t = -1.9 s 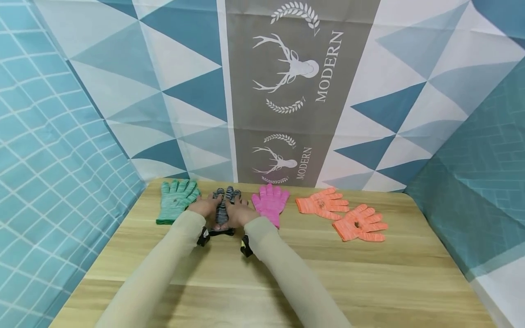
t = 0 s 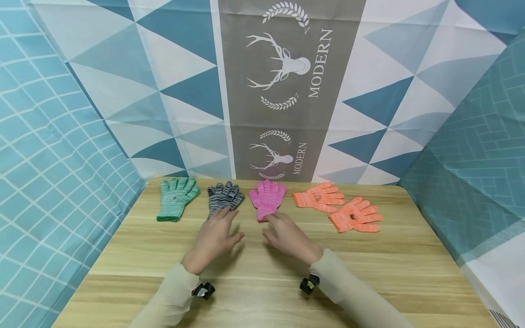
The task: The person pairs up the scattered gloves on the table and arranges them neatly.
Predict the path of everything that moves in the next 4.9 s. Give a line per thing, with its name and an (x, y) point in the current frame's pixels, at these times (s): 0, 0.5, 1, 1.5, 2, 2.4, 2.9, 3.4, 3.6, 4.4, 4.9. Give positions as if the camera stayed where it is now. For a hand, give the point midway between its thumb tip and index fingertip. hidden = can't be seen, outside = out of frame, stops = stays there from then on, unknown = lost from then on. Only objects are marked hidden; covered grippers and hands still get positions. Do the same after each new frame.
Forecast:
orange knit glove: (355, 216) (355, 216) (355, 216) (353, 217) (354, 227) (356, 230) (357, 236) (358, 237) (361, 238) (359, 243) (357, 242)
left hand: (236, 224) (246, 246) (251, 260) (256, 258) (261, 259) (253, 262) (255, 253) (283, 244) (292, 236) (323, 214) (333, 188)
right hand: (258, 227) (292, 233) (340, 215) (349, 224) (356, 229) (357, 230) (361, 231) (365, 229) (367, 230) (369, 237) (365, 237)

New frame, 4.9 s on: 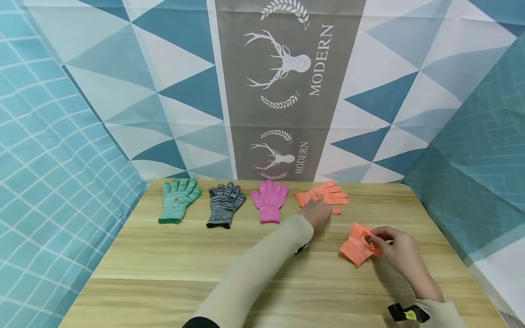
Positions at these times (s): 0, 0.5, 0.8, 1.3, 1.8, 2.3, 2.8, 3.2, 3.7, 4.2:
orange knit glove: (361, 243) (365, 246) (367, 246) (364, 252) (345, 256) (328, 260) (326, 252) (324, 251) (310, 239) (284, 248)
orange knit glove: (323, 197) (330, 217) (326, 235) (310, 267) (271, 278) (255, 277) (255, 274) (259, 275) (273, 276) (274, 281)
left hand: (336, 187) (353, 218) (331, 249) (319, 280) (284, 289) (272, 281) (257, 293) (248, 281) (261, 283) (262, 279)
right hand: (369, 238) (374, 240) (377, 240) (372, 244) (350, 249) (328, 255) (313, 284) (316, 282) (302, 263) (278, 281)

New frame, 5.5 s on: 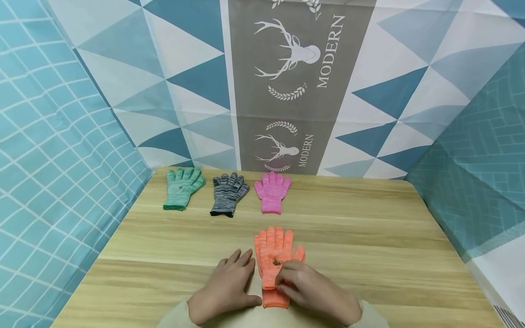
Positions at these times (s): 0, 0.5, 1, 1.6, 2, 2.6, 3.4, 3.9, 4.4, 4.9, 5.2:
left hand: (255, 284) (255, 281) (257, 280) (264, 295) (273, 291) (279, 298) (279, 299) (280, 299) (280, 291) (257, 235) (251, 236)
right hand: (272, 292) (274, 295) (274, 291) (276, 296) (292, 252) (293, 245) (285, 233) (270, 229) (275, 227) (271, 271) (273, 282)

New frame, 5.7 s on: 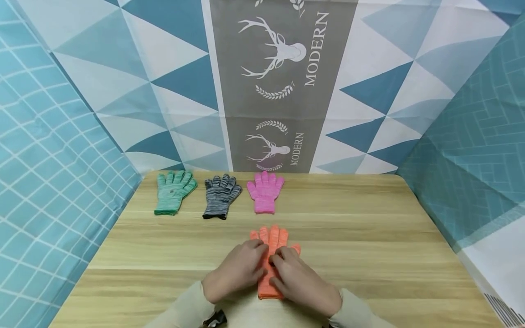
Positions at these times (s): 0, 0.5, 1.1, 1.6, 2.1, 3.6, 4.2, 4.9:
orange knit glove: (272, 259) (275, 256) (291, 248) (301, 235) (304, 226) (308, 203) (308, 199) (308, 196)
left hand: (261, 260) (270, 269) (285, 258) (295, 244) (299, 237) (309, 217) (303, 212) (302, 211)
right hand: (265, 275) (265, 273) (283, 262) (293, 245) (296, 235) (306, 224) (304, 218) (305, 206)

